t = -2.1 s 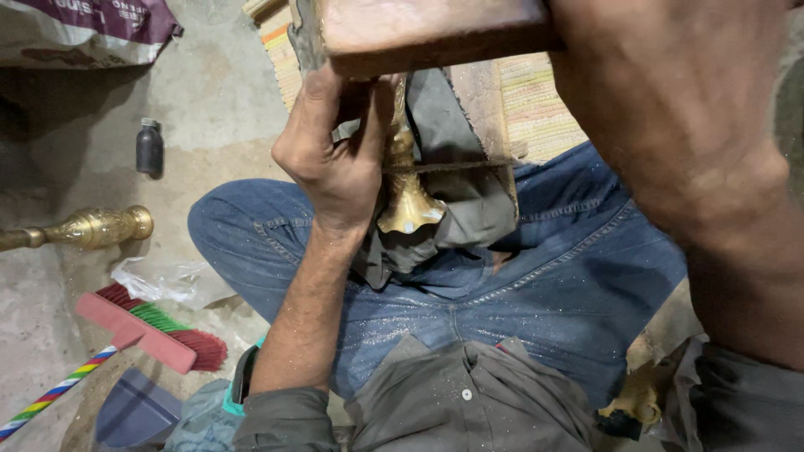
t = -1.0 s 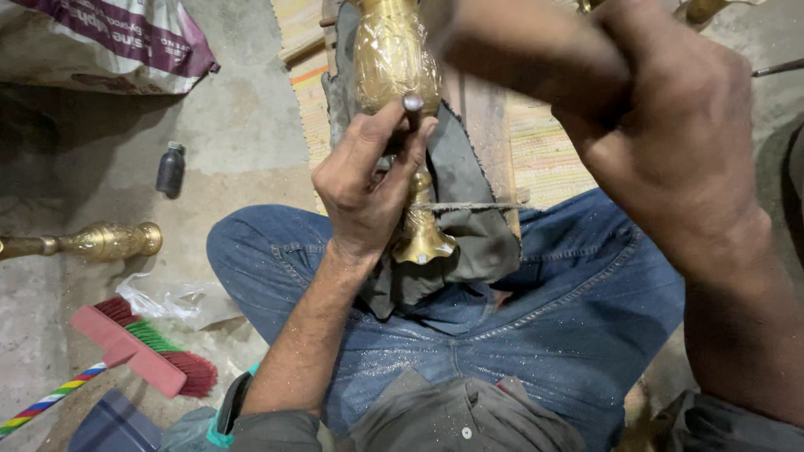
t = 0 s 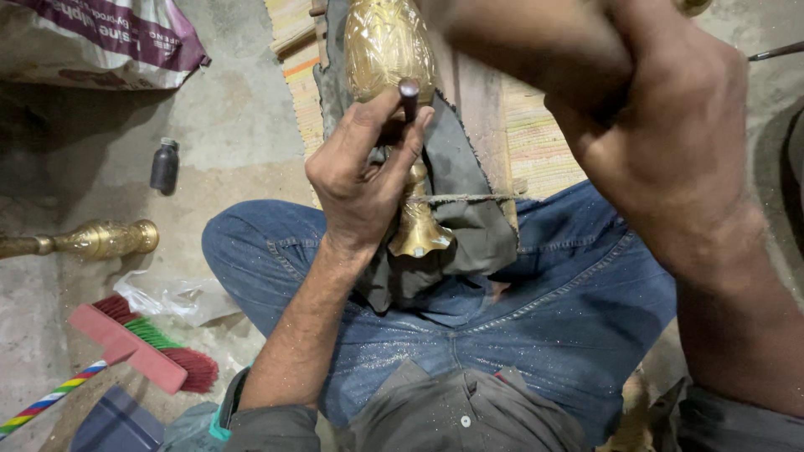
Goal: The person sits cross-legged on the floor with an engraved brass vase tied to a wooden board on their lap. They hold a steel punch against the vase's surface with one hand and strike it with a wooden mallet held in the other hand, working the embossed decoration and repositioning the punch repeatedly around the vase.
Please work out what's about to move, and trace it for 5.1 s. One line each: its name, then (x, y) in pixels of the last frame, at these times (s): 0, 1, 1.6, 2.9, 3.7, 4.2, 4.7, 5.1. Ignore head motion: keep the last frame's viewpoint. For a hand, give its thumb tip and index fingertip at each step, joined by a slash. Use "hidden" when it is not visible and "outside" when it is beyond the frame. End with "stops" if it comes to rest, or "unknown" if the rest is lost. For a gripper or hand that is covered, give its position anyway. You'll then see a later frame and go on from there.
wooden mallet: (559, 50) (557, 50) (592, 66) (586, 82) (628, 69) (621, 69) (620, 65) (628, 65)
steel punch: (408, 104) (416, 109) (324, 127) (452, 82) stops
left hand: (421, 122)/(399, 96) (427, 120)/(404, 93) (358, 109)/(341, 88) (456, 118)/(452, 67) stops
right hand: (580, 77)/(587, 49) (585, 74)/(594, 47) (568, 98)/(612, 69) (575, 103)/(597, 79) (592, 92)/(616, 88) (608, 102)/(586, 63) (584, 90)/(603, 84) (602, 89)/(602, 72)

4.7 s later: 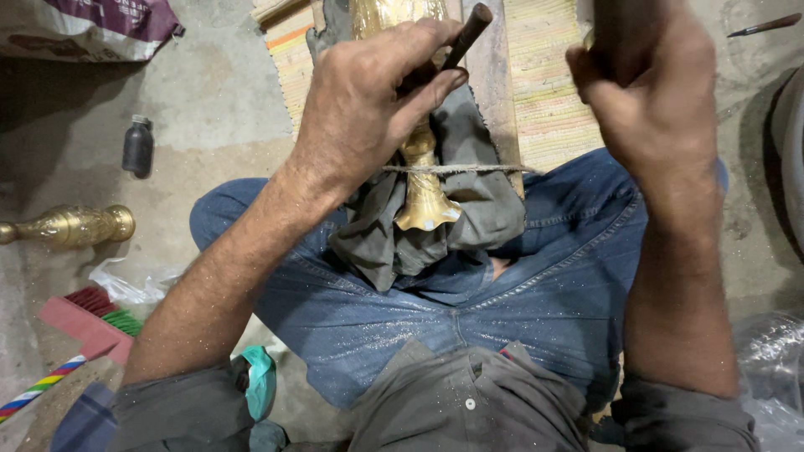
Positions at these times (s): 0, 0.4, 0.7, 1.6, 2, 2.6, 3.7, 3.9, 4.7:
wooden mallet: (626, 33) (632, 33) (600, 40) (573, 45) (641, 31) (564, 27) (555, 23) (644, 16) (563, 7)
steel punch: (460, 45) (459, 45) (458, 45) (457, 47) (454, 44) (448, 47) (443, 48) (446, 40) (435, 43)
left hand: (459, 82)/(457, 34) (458, 84)/(456, 33) (457, 84)/(456, 37) (456, 84)/(456, 40) (455, 82)/(449, 37) (454, 83)/(446, 31) (449, 82)/(437, 32) (447, 80)/(439, 24) (442, 77)/(431, 28)
right hand: (588, 60)/(609, 53) (606, 59)/(607, 40) (585, 66)/(600, 56) (595, 71)/(596, 44) (608, 55)/(602, 37) (607, 53)/(611, 23) (615, 59)/(613, 37) (631, 52)/(636, 16) (620, 44)/(625, 20)

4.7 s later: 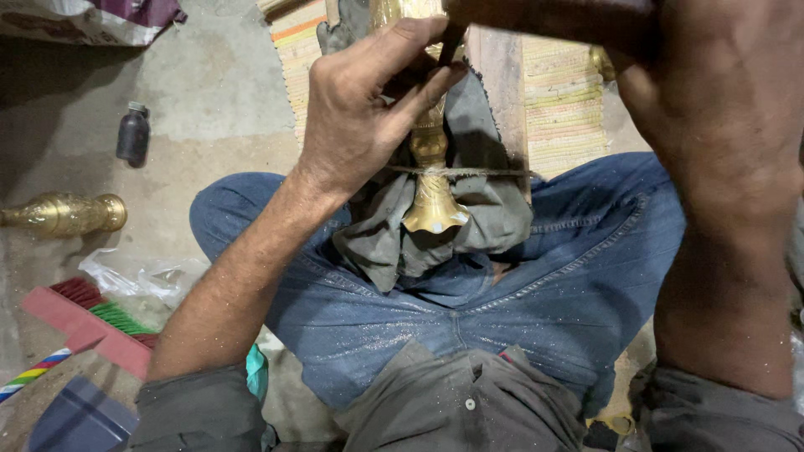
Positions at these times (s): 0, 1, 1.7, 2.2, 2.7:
wooden mallet: (578, 15) (652, 14) (595, 12) (558, 11) hidden
steel punch: (450, 44) (442, 40) (430, 42) (429, 57) (424, 43)
left hand: (455, 79)/(447, 29) (448, 77)/(440, 26) (443, 79)/(429, 36) (440, 79)/(429, 30) (449, 73)/(430, 20)
right hand: (632, 55)/(639, 31) (646, 32)/(640, 45) (616, 10)/(633, 8) (602, 5)/(621, 10) outside

